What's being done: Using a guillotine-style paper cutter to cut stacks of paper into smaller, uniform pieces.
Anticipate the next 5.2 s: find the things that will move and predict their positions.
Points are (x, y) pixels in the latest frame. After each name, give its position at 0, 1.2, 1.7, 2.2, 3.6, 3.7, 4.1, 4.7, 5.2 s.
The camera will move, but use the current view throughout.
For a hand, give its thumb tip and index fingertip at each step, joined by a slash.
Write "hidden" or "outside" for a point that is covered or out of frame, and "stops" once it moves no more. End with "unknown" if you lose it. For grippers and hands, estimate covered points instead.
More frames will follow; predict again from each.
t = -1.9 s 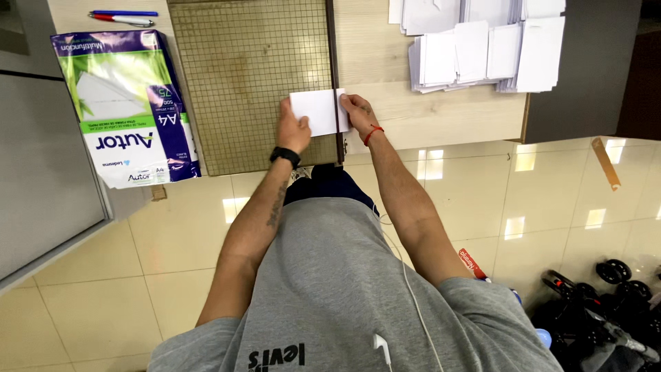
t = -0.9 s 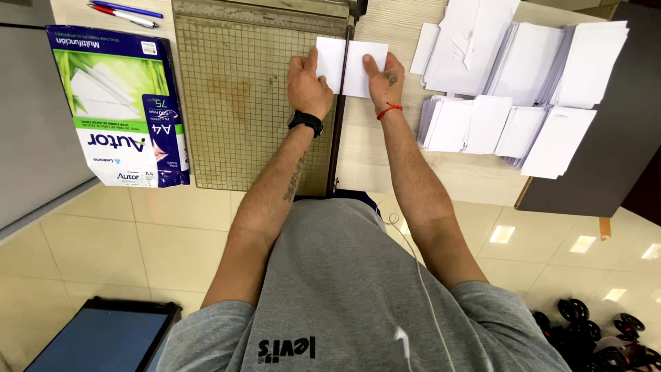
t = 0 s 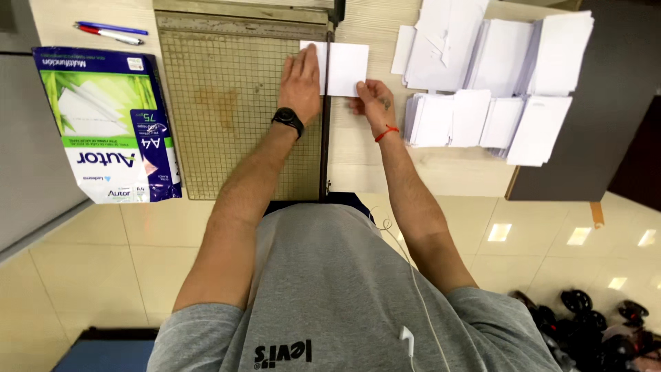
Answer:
black paper cutter blade arm: (339, 8) outside (312, 140) (332, 140) (331, 154) (329, 151) outside outside outside
small stack of white paper: (335, 69) (339, 57) (341, 64) (341, 66) (328, 62) (325, 61) (330, 56) (331, 53) (360, 102)
left hand: (308, 83)/(314, 53) (335, 78)/(336, 37) (331, 85)/(332, 46) (331, 86)/(332, 50) (330, 85)/(331, 49) (329, 82)/(331, 47) (340, 82)/(341, 42) (339, 75)/(344, 45) (347, 97)/(359, 74)

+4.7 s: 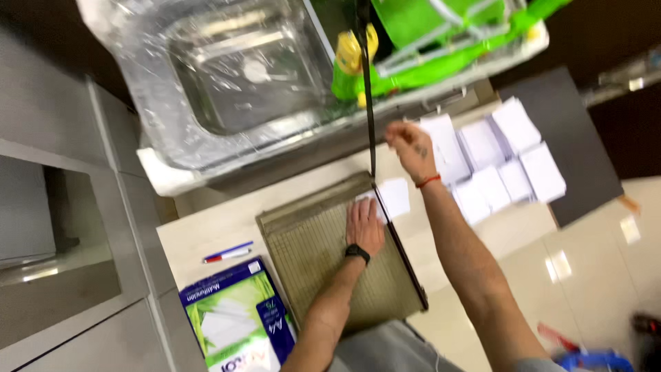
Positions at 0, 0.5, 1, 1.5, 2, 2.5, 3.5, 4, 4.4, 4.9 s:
small stack of white paper: (369, 207) (400, 227) (447, 287) (463, 284) (444, 269) (463, 279) (450, 253) (446, 254) (446, 213) (435, 213)
white paper offcuts: (395, 197) (395, 197) (389, 206) (421, 272) (436, 276) hidden hidden hidden hidden hidden
left hand: (382, 217)/(375, 198) (394, 229)/(394, 210) (417, 230)/(387, 200) (415, 285)/(427, 265) (438, 270)/(434, 263) (461, 289)/(456, 275) (442, 255)/(446, 250) (443, 257)/(440, 250) (443, 219)/(433, 208) (439, 221)/(421, 223)
right hand: (388, 136)/(385, 129) (398, 213)/(400, 214) (454, 277)/(452, 279) (469, 276)/(469, 280) (455, 267)/(453, 268) (473, 270)/(474, 267) (459, 252)/(456, 247) (454, 248)/(452, 244) (480, 244)/(475, 242) (472, 248)/(465, 244)

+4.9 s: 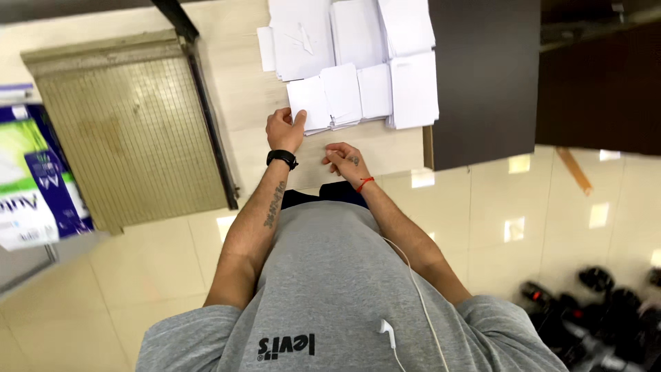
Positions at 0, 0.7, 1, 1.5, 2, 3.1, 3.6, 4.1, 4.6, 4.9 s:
thick stack of white paper squares: (309, 106) (310, 99) (310, 96) (309, 98) (317, 157) (304, 146) (305, 147) (288, 119) (296, 98) (299, 99)
left hand: (306, 113)/(290, 112) (316, 113)/(287, 110) (314, 109)/(281, 103) (315, 110)/(294, 106) (299, 167)/(303, 154) (302, 147)/(292, 132) (303, 152)/(299, 137) (285, 120)/(261, 105) (291, 98)/(276, 85) (294, 101)/(279, 88)
right hand: (327, 151)/(326, 147) (346, 147)/(343, 145) (348, 149)/(346, 148) (351, 158)/(349, 157) (314, 164)/(311, 148) (312, 145)/(317, 134) (312, 157)/(317, 140) (291, 128)/(295, 132) (295, 111)/(296, 131) (307, 116)/(303, 133)

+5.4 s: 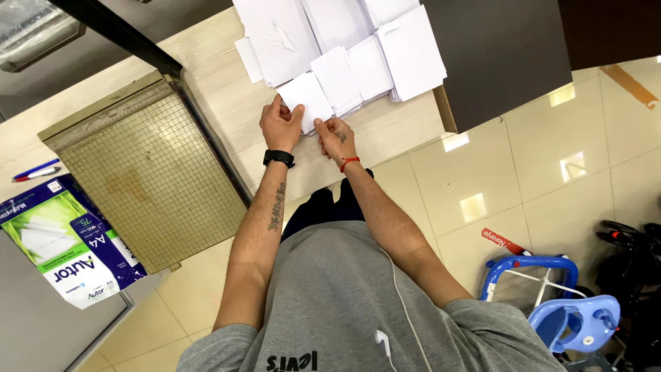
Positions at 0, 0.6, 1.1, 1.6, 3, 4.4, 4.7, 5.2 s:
small stack of white paper: hidden hidden outside outside (394, 36) (345, 77) (338, 73) (373, 45)
left hand: (302, 106)/(280, 94) (316, 154)/(299, 139) (346, 135)/(336, 123) (360, 102)/(355, 92) (419, 82)/(372, 8) (331, 72)/(356, 60) (331, 69)/(345, 51) (384, 44)/(373, 26)
right hand: (316, 119)/(318, 131) (417, 105)/(412, 113) (396, 4)/(411, 3) (405, 0)/(409, 8) (410, 14)/(406, 28) (396, 11)/(404, 11) outside (389, 87)/(387, 66)

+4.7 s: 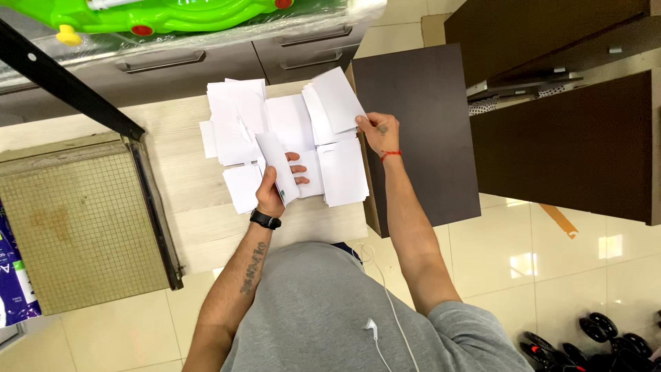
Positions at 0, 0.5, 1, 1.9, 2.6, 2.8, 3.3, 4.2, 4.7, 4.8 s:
small stack of white paper: (278, 168) (310, 156) (303, 169) (290, 227) (289, 214) (275, 222) (151, 248) (194, 168) (193, 159) (194, 162)
left hand: (270, 165)/(290, 151) (320, 156)/(319, 137) (303, 166)/(320, 152) (274, 226)/(281, 220) (270, 216)/(274, 210) (255, 226)/(248, 212) (144, 253)/(114, 255) (175, 176)/(162, 158) (173, 169)/(158, 149) (172, 169)/(158, 151)
right hand: (357, 118)/(356, 120) (312, 195)/(313, 178) (358, 125)/(359, 121) (309, 224)/(307, 220) (309, 210)/(308, 208) (294, 216)/(294, 215) (226, 232)/(226, 230) (198, 156)/(205, 162) (194, 147)/(200, 148) (194, 148)/(200, 150)

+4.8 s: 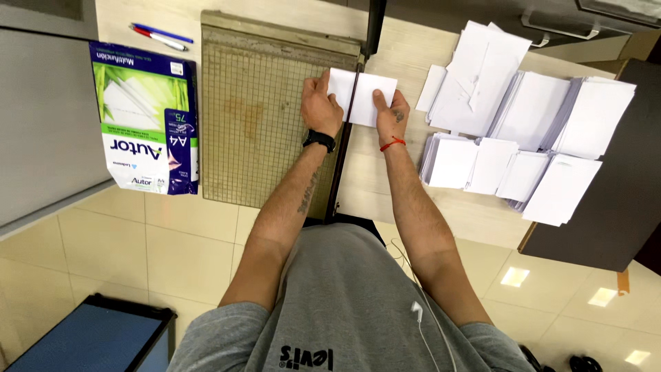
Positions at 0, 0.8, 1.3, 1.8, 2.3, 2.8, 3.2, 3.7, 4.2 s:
black paper cutter blade arm: (376, 25) (376, 25) (376, 25) (376, 25) (376, 25) outside (344, 171) (374, 147) (376, 136)
small stack of white paper: (362, 99) (350, 95) (358, 92) (360, 89) (359, 89) (361, 91) (364, 89) (368, 86) (352, 86)
left hand: (331, 95)/(327, 70) (334, 88)/(338, 68) (346, 101)/(350, 75) (348, 102)/(356, 71) (353, 98)/(362, 67) (350, 105)/(359, 73) stops
right hand: (376, 87)/(377, 91) (375, 111)/(377, 109) (362, 194)/(363, 192) (356, 138)/(360, 134) outside outside (268, 268)/(274, 291) (323, 271)/(345, 246) (335, 226)/(340, 227)

